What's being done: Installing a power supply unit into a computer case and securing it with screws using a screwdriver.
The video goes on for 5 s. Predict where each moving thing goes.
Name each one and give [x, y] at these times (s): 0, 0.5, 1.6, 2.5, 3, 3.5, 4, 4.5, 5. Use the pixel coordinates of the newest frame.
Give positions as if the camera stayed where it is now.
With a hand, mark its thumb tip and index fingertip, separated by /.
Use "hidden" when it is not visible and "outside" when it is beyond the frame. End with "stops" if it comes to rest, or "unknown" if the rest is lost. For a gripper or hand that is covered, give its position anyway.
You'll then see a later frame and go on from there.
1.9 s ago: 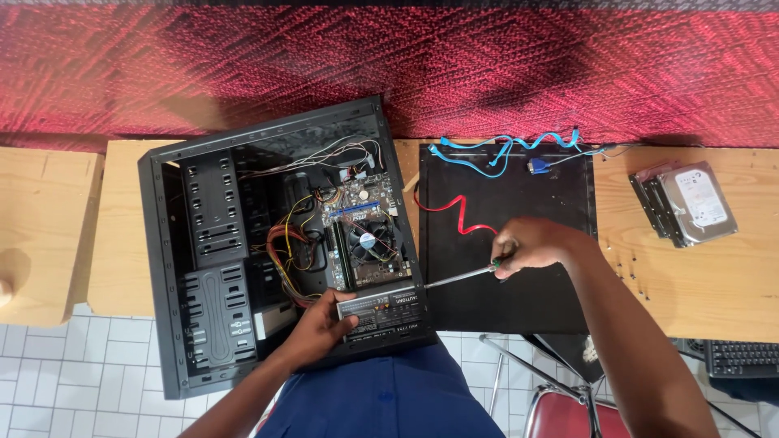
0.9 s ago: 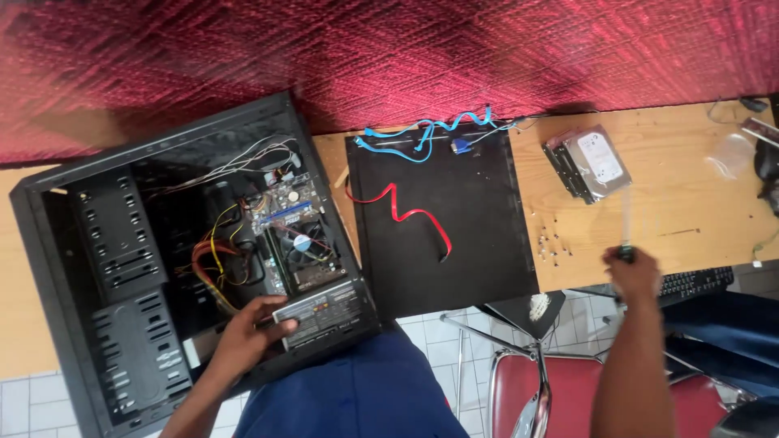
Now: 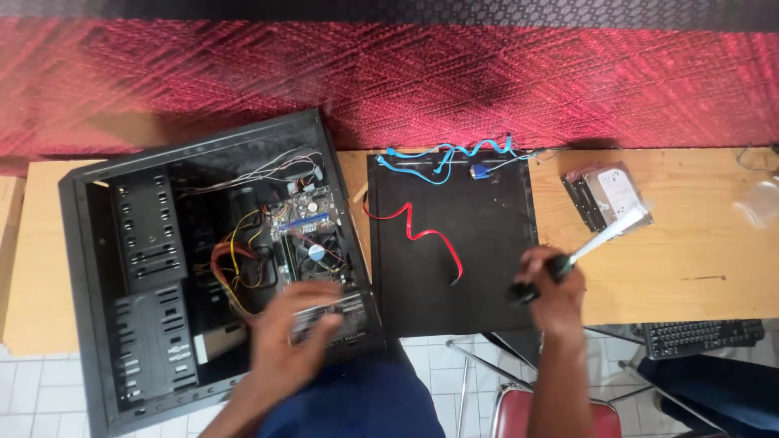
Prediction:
screwdriver with black and green handle: [577, 255] [460, 308] [380, 369] [329, 372] [363, 351] [363, 354] [371, 364] [476, 315] [446, 338]
small silver screw: hidden hidden [243, 339] [277, 320] [325, 297] [331, 299] [346, 313] [428, 282] [390, 342]
left hand: [333, 321]/[333, 308] [389, 356]/[407, 355] [243, 345]/[244, 334] [240, 340]/[248, 322] [303, 306]/[321, 298] [318, 307]/[335, 300] [326, 321]/[345, 309] [313, 362]/[272, 293] [340, 365]/[302, 308]
right hand: [528, 263]/[536, 266] [408, 332]/[415, 338] [396, 401]/[388, 355] [338, 398]/[337, 367] [373, 365]/[357, 347] [377, 365]/[351, 357] [386, 376]/[360, 363] [486, 331]/[468, 315] [465, 345]/[449, 329]

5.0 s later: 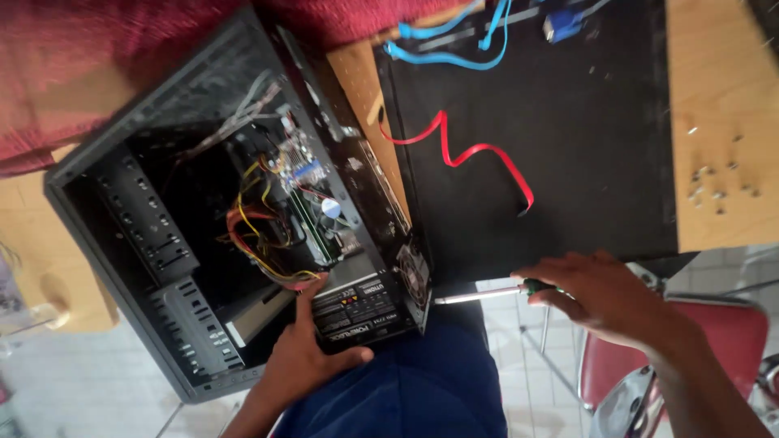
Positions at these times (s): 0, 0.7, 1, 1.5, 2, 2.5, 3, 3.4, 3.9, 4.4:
screwdriver with black and green handle: [511, 291] [506, 306] [502, 314] [499, 317] [504, 312] [512, 289] [508, 278] [511, 285] [508, 293] [505, 286]
small silver screw: [437, 301] [430, 313] [424, 325] [421, 328] [428, 318] [436, 310] [440, 301] [439, 301] stops
left hand: [371, 352]/[325, 279] [320, 312]/[318, 295] [313, 312]/[315, 301] [314, 313]/[315, 301] [326, 320]/[317, 296] [369, 361]/[323, 289] [374, 353]/[327, 282] stops
right hand: [537, 302]/[516, 277] [534, 315]/[513, 288] [528, 322]/[509, 298] [526, 327]/[509, 301] [537, 322]/[523, 289] [551, 297]/[537, 279] [538, 301]/[518, 259] [543, 298]/[524, 263] [540, 324]/[527, 274] [533, 295]/[521, 275]

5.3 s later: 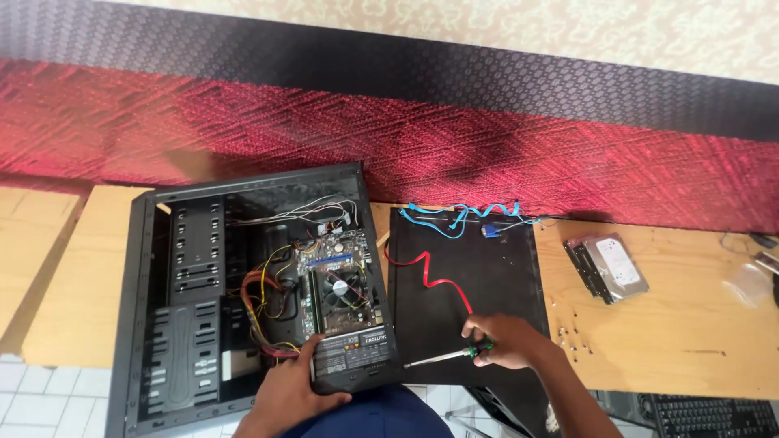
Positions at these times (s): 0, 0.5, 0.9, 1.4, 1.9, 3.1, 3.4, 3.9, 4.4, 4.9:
right hand: [479, 365]/[468, 340] [479, 353]/[474, 353] [484, 377]/[467, 348] [478, 348]/[468, 349] [484, 370]/[468, 335] [477, 363]/[465, 341] [487, 368]/[464, 330] [482, 372]/[463, 333] [478, 349]/[465, 330] [486, 365]/[465, 331]

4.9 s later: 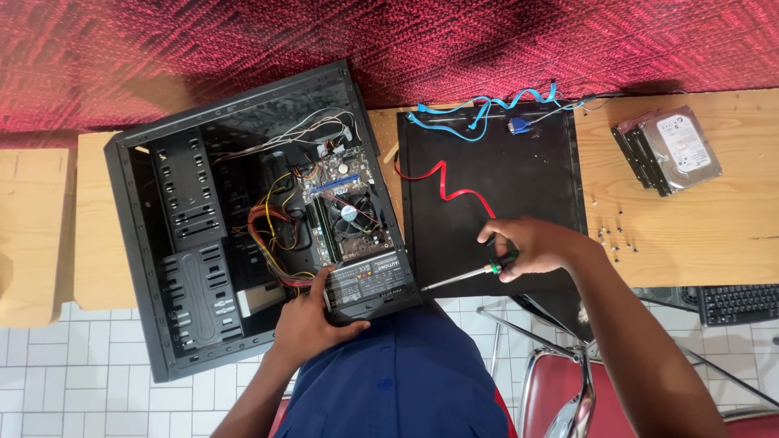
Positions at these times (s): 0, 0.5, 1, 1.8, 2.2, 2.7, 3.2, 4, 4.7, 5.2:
right hand: [506, 281]/[483, 247] [502, 284]/[482, 251] [508, 277]/[486, 253] [505, 276]/[485, 248] [511, 289]/[484, 251] [504, 265]/[491, 260] [503, 281]/[487, 254] [503, 281]/[485, 250] [504, 281]/[483, 248] [500, 272]/[489, 259]

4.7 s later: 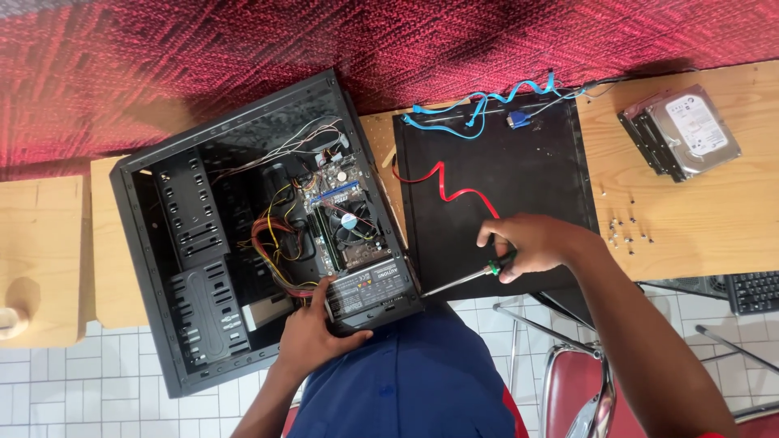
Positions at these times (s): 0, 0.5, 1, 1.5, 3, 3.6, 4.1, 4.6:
screwdriver with black and green handle: [481, 271] [481, 275] [482, 279] [480, 278] [481, 275] [718, 244] [648, 248] [645, 247]
left hand: [369, 333]/[333, 278] [368, 332]/[332, 278] [368, 334]/[332, 279] [368, 334]/[330, 278] [371, 337]/[332, 279] [342, 307]/[326, 270] [334, 300]/[326, 281] [329, 294]/[318, 273]
right hand: [507, 283]/[484, 250] [503, 274]/[491, 261] [503, 285]/[495, 274] [512, 279]/[507, 277] [506, 283]/[496, 266] [681, 260]/[702, 272] [619, 263]/[630, 261] [624, 257]/[624, 257]

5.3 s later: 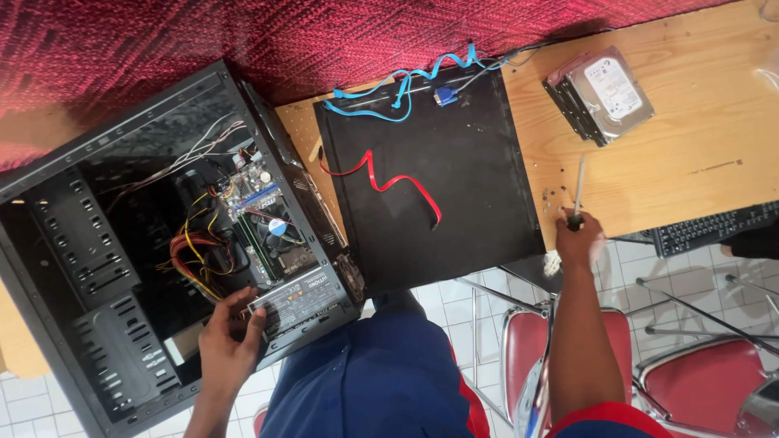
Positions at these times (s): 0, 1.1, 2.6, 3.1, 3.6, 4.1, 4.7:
screwdriver with black and green handle: [577, 208] [448, 297] [344, 316] [356, 335] [375, 348] [412, 315] [444, 274]
small silver screw: hidden hidden [136, 379] [229, 358] [271, 356] [380, 269] [393, 269]
left hand: [262, 310]/[249, 291] [338, 373]/[340, 358] [154, 393]/[129, 373] [190, 408]/[166, 397] [253, 400]/[247, 376] [319, 345]/[296, 299] [316, 339]/[284, 279]
right hand: [561, 217]/[565, 215] [389, 324]/[418, 316] [376, 333]/[351, 308] [395, 348]/[361, 329] [394, 364]/[383, 337] [433, 338]/[415, 316] [459, 276]/[445, 272]

